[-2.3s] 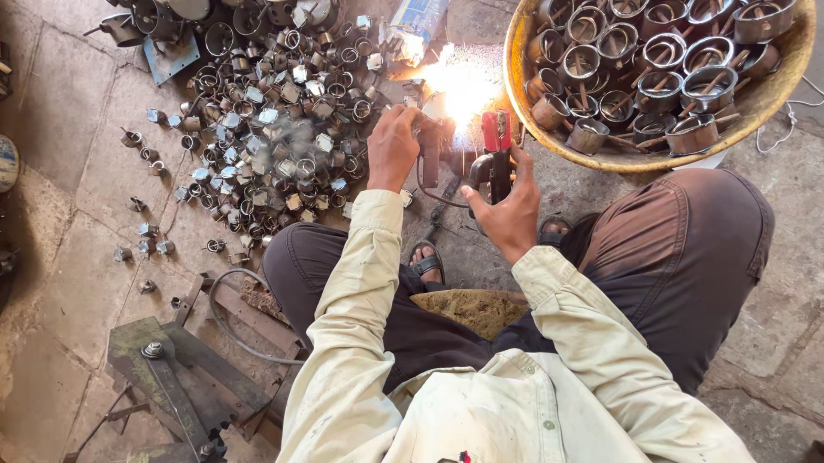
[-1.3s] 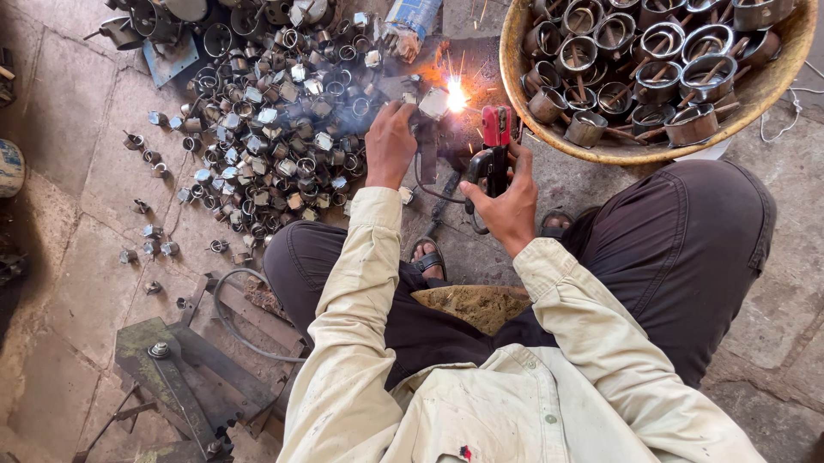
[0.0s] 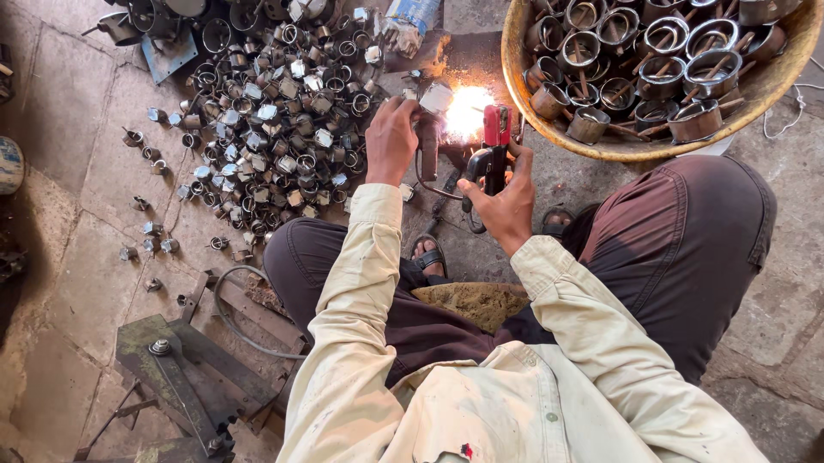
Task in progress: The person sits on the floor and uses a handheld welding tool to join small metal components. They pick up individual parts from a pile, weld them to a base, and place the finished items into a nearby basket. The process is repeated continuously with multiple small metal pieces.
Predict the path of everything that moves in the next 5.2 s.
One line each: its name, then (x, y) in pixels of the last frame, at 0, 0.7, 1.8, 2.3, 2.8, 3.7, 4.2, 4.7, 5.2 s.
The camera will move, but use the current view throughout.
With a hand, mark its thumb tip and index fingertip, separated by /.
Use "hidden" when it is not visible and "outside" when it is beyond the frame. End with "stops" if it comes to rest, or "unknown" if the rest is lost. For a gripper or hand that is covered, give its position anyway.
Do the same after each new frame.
red and black welding electrode holder: (494, 152) (501, 148) (567, 151) (682, 161) (654, 157) (505, 159) (496, 154) (489, 154) (490, 151)
small metal cup with hexagonal cap: hidden hidden hidden hidden (518, 47) (433, 112) stops
left hand: (411, 116)/(415, 108) (403, 123)/(411, 107) (314, 107)/(271, 79) (548, 91)/(559, 93) (499, 62)/(504, 43) (398, 127)/(402, 120) (407, 126)/(409, 117) stops
right hand: (462, 182)/(502, 144) (470, 181)/(512, 146) (530, 167)/(588, 138) (629, 164)/(721, 150) (606, 166)/(683, 144) (474, 178)/(519, 143) (466, 180)/(511, 140) (459, 181)/(507, 134) (462, 181)/(506, 132)

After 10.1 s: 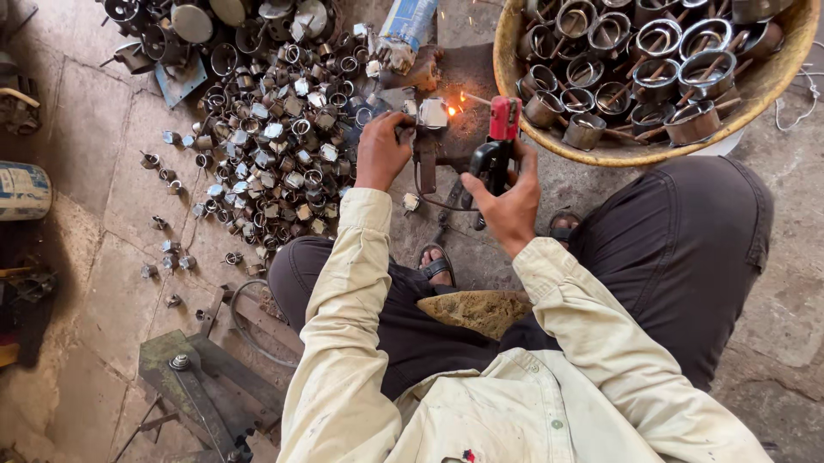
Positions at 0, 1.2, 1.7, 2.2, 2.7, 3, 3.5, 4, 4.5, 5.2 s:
red and black welding electrode holder: (497, 147) (590, 143) (512, 24) (459, 27) (450, 24) (442, 29) (456, 37) (469, 47) (469, 49) (437, 44)
small metal cup with hexagonal cap: (433, 114) (255, 99) (255, 99) hidden hidden hidden hidden hidden hidden hidden
left hand: (406, 133)/(407, 121) (558, 183)/(560, 160) (521, 62)/(518, 51) (478, 50)/(479, 59) (463, 66)/(464, 68) (460, 66)/(459, 72) (465, 74)/(464, 80) (477, 82)/(475, 89) (475, 87)/(472, 92) (446, 81)/(447, 84)
right hand: (467, 178)/(507, 138) (592, 159)/(594, 123) unknown

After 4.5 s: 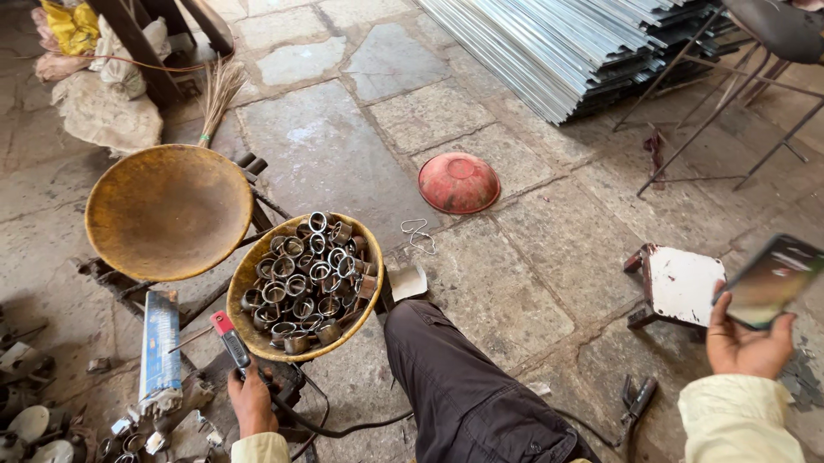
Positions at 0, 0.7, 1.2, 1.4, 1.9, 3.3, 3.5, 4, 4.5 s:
red and black welding electrode holder: (233, 343) (208, 355) (244, 392) (243, 400) (288, 363) (330, 314) (333, 313) (318, 338) (283, 379)
left hand: (251, 359)/(253, 363) (228, 370)/(232, 371) (268, 404)/(264, 401) (266, 415)/(266, 410) (302, 401)/(287, 390) (299, 355)/(291, 337) (303, 354)/(302, 329) (207, 396)/(198, 392) (202, 424)/(198, 423)
right hand: (802, 310)/(769, 279) (767, 287)/(733, 262) (565, 360)/(557, 324) outside/(452, 405) (280, 384)/(278, 389) (328, 323)/(327, 313) (330, 322)/(330, 317) (320, 334)/(310, 346) (273, 402)/(290, 377)

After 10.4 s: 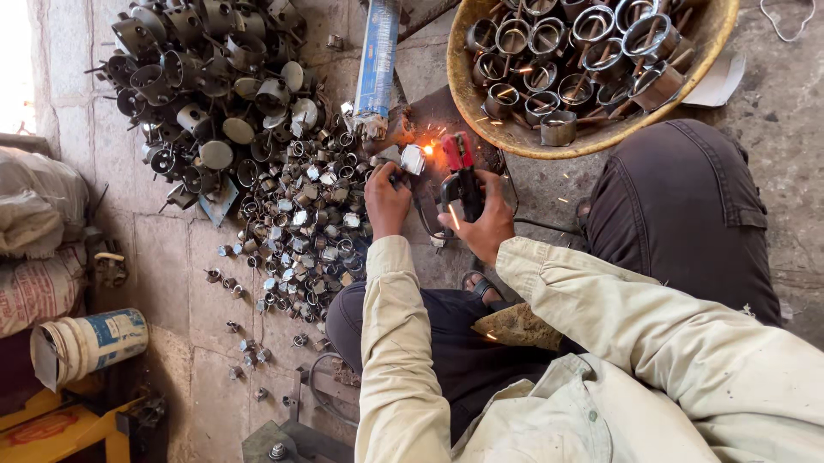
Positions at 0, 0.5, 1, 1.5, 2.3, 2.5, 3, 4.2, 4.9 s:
red and black welding electrode holder: (462, 180) (459, 183) (461, 181) (461, 180) (460, 180) (460, 179) (460, 180) (473, 167) (482, 162)
small metal cup with hexagonal cap: (412, 159) (412, 161) (412, 158) (412, 159) (414, 158) (414, 159) (414, 157) (410, 162) (369, 186)
left hand: (400, 181)/(398, 175) (401, 181)/(397, 174) (400, 176)/(398, 173) (401, 180)/(396, 165) (403, 180)/(399, 169) (404, 181)/(400, 172) (404, 174)/(400, 174) (399, 183)/(393, 168) (355, 205)/(361, 206)
right hand: (443, 218)/(474, 175) (441, 221)/(471, 180) (440, 218)/(468, 175) (442, 218)/(473, 178) (441, 218)/(471, 176) (441, 218)/(471, 178) (441, 218)/(469, 178) (450, 205)/(483, 166) (461, 201)/(493, 163)

